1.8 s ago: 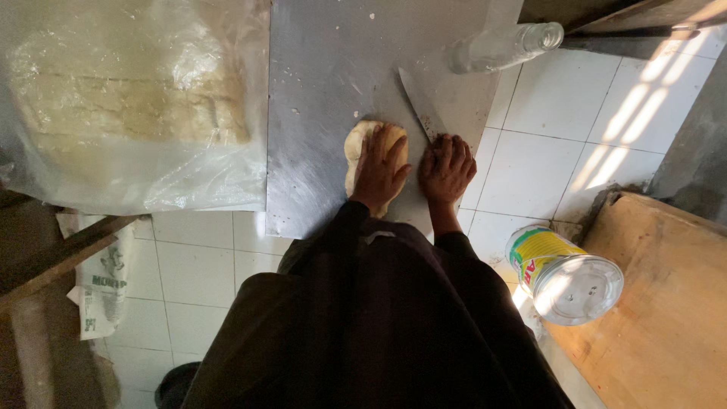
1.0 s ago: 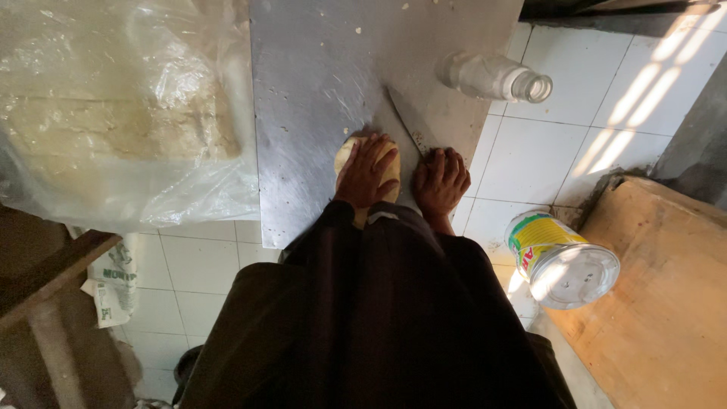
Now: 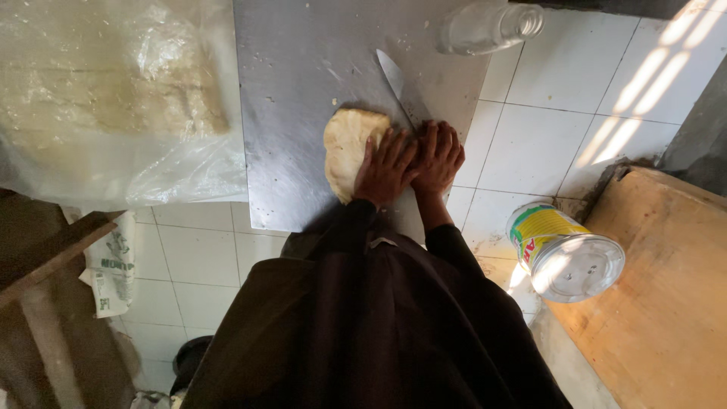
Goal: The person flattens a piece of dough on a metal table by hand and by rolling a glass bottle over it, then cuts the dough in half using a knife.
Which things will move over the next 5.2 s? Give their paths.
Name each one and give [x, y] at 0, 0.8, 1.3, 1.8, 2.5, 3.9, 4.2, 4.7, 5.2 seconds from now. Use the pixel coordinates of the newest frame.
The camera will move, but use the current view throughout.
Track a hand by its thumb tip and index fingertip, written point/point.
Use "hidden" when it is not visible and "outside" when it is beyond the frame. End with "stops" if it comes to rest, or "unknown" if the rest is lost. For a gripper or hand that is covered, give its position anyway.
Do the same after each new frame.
flat piece of dough: [357, 155] [364, 149] [363, 154] [365, 141] [361, 136] [380, 128] [379, 132] [380, 140] [380, 139]
knife with red handle: [404, 110] [415, 116] [411, 115] [418, 130] [405, 169] stops
clear glass bottle: [486, 28] [486, 28] [486, 28] [486, 28] [486, 28] [486, 28] [486, 28] [486, 28] [527, 6]
left hand: [417, 171]/[412, 142] [396, 163]/[389, 136] [384, 169]/[380, 143] [340, 146]/[341, 137] [356, 189]/[344, 176] [362, 176]/[353, 172] [369, 191]/[351, 182] [376, 183]/[360, 175] [379, 211]/[387, 190]
right hand: [417, 141]/[434, 123] [424, 133]/[443, 116] [422, 134]/[440, 116] [425, 132]/[442, 110] [366, 188]/[380, 173] [386, 179]/[399, 173] [385, 173]/[397, 166] [490, 75]/[559, 52] outside

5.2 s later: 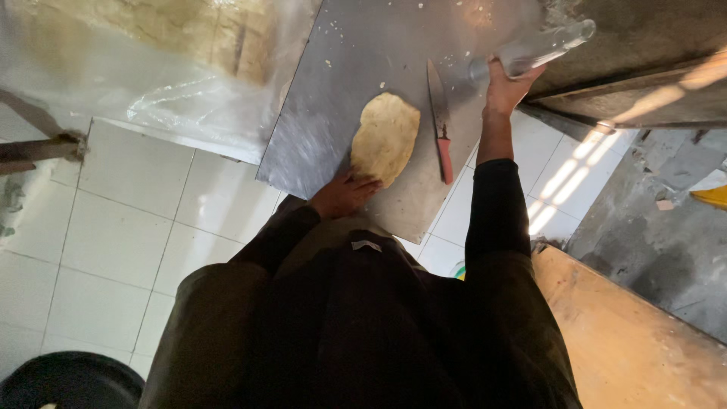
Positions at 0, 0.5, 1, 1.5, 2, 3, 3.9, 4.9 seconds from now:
flat piece of dough: [385, 140] [382, 140] [383, 135] [387, 133] [387, 129] [389, 134] [392, 122] [397, 124]
clear glass bottle: [532, 52] [506, 170] [492, 229] [487, 228] [464, 218] [425, 184] [417, 195] [366, 182]
left hand: [364, 205]/[377, 187] [372, 185]/[382, 179] [384, 183]/[385, 182] [360, 178]/[368, 162] [362, 175]/[375, 164] [355, 191]/[370, 178] [362, 198]/[376, 170] [345, 173]/[356, 156]
right hand: [492, 57]/[545, 51] [473, 162]/[503, 158] [459, 213]/[491, 213] [452, 210]/[484, 210] [438, 200]/[474, 195] [409, 196]/[445, 182] [404, 200]/[439, 185] [389, 186]/[397, 171]

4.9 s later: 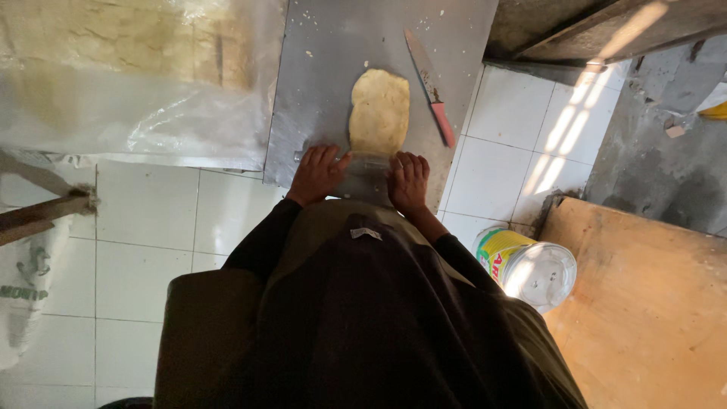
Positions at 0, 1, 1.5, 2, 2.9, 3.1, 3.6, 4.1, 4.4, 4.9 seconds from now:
flat piece of dough: [379, 112] [374, 125] [374, 123] [375, 131] [374, 123] [380, 133] [375, 149] [369, 165] [372, 153] [375, 144]
clear glass bottle: [366, 168] [369, 145] [364, 151] [365, 152] [373, 120] [372, 145] [373, 163] [377, 157] [377, 130] [379, 144]
left hand: [343, 173]/[349, 153] [361, 142]/[341, 131] [349, 141]/[338, 130] [353, 151]/[347, 137] [352, 90]/[345, 90] [356, 137]/[352, 124] [359, 160]/[350, 141] [356, 134]/[349, 138] [355, 102]/[350, 118] [364, 124]/[355, 120]
right hand: [387, 173]/[392, 156] [394, 125]/[400, 129] [387, 159]/[396, 146] [393, 146]/[398, 142] [401, 95]/[407, 101] [398, 135]/[404, 132] [389, 162]/[400, 148] [395, 142]/[404, 144] [398, 107]/[407, 115] [398, 130]/[403, 118]

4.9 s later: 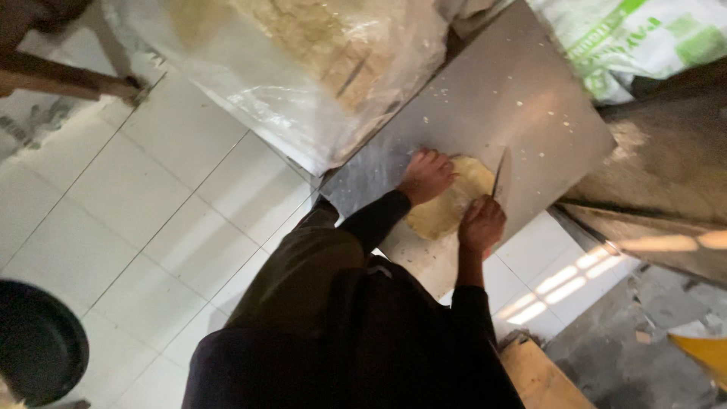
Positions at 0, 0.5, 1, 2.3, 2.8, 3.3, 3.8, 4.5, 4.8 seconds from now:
flat piece of dough: [450, 198] [468, 193] [463, 196] [474, 178] [468, 179] [468, 183] [475, 177] [475, 178] [481, 173]
clear glass bottle: [453, 201] [446, 211] [478, 180] [476, 171] [439, 201] [467, 183] [499, 153] [457, 188] [424, 210]
left hand: [456, 178]/[450, 169] [435, 201]/[447, 178] [475, 160]/[468, 158] [472, 153]/[470, 142] [419, 196]/[430, 175] [461, 152]/[456, 150] [496, 105]/[482, 109] [447, 169]/[449, 156] [406, 194]/[420, 176]
right hand: [477, 201]/[486, 195] [458, 220]/[486, 211] [500, 184]/[522, 176] [486, 181]/[512, 176] [441, 220]/[470, 211] [490, 197]/[500, 193] [539, 162]/[540, 168] [470, 200]/[486, 204] [437, 231]/[464, 220]

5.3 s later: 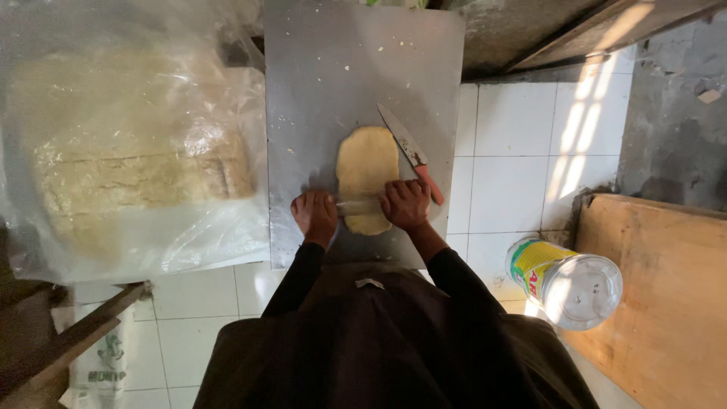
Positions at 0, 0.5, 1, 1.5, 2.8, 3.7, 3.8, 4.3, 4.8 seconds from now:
flat piece of dough: [367, 178] [369, 177] [372, 162] [374, 185] [373, 168] [365, 168] [365, 169] [365, 161] [366, 158]
knife with red handle: [411, 155] [411, 155] [411, 155] [411, 155] [412, 138] [419, 131] stops
clear glass bottle: [359, 206] [361, 166] [365, 130] [370, 205] [374, 150] [356, 226] [356, 232] [348, 186] [345, 153]
left hand: [331, 196]/[328, 195] [322, 134]/[322, 138] [331, 96]/[321, 96] [361, 220]/[347, 193] [360, 113]/[353, 120] [344, 236]/[332, 211] [341, 238]/[330, 215] [322, 184]/[319, 183] [312, 127]/[310, 138]
right hand: [382, 194]/[387, 184] [386, 154]/[395, 149] [393, 113]/[397, 108] [388, 220]/[399, 187] [382, 146]/[392, 130] [372, 233]/[381, 203] [372, 237]/[380, 211] [364, 170]/[368, 165] [364, 121]/[372, 127]

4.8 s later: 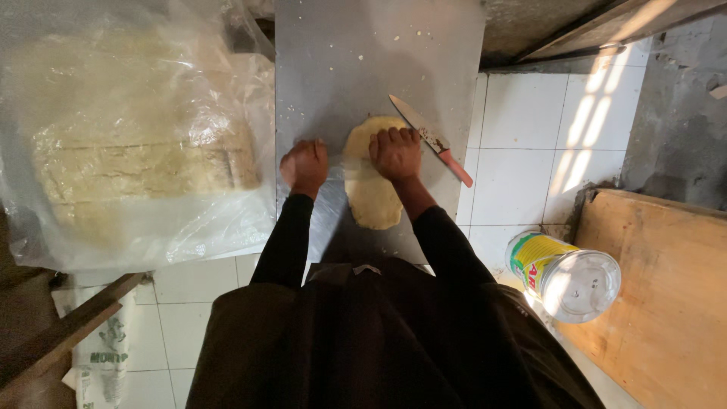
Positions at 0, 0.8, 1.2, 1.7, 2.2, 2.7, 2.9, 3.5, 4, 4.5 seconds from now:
flat piece of dough: [374, 173] [380, 191] [375, 189] [376, 176] [378, 175] [379, 170] [377, 173] [377, 170] stops
clear glass bottle: [352, 167] [367, 221] [372, 209] [370, 155] [373, 133] [371, 159] [371, 187] [373, 243] [372, 240] [367, 234]
left hand: [318, 139]/[316, 149] [353, 230]/[346, 203] [357, 215]/[347, 194] [342, 136]/[337, 143] [336, 96]/[332, 106] [358, 155]/[341, 146] [353, 202]/[339, 177] [362, 252]/[346, 231] [364, 250]/[341, 234] [358, 248]/[334, 231]
right hand: [374, 137]/[381, 142] [387, 221]/[398, 204] [392, 207]/[403, 187] [392, 143]/[401, 136] [398, 96]/[408, 102] [385, 161]/[402, 140] [394, 201]/[398, 169] [392, 256]/[401, 230] [397, 232]/[403, 229] [392, 225]/[400, 224]

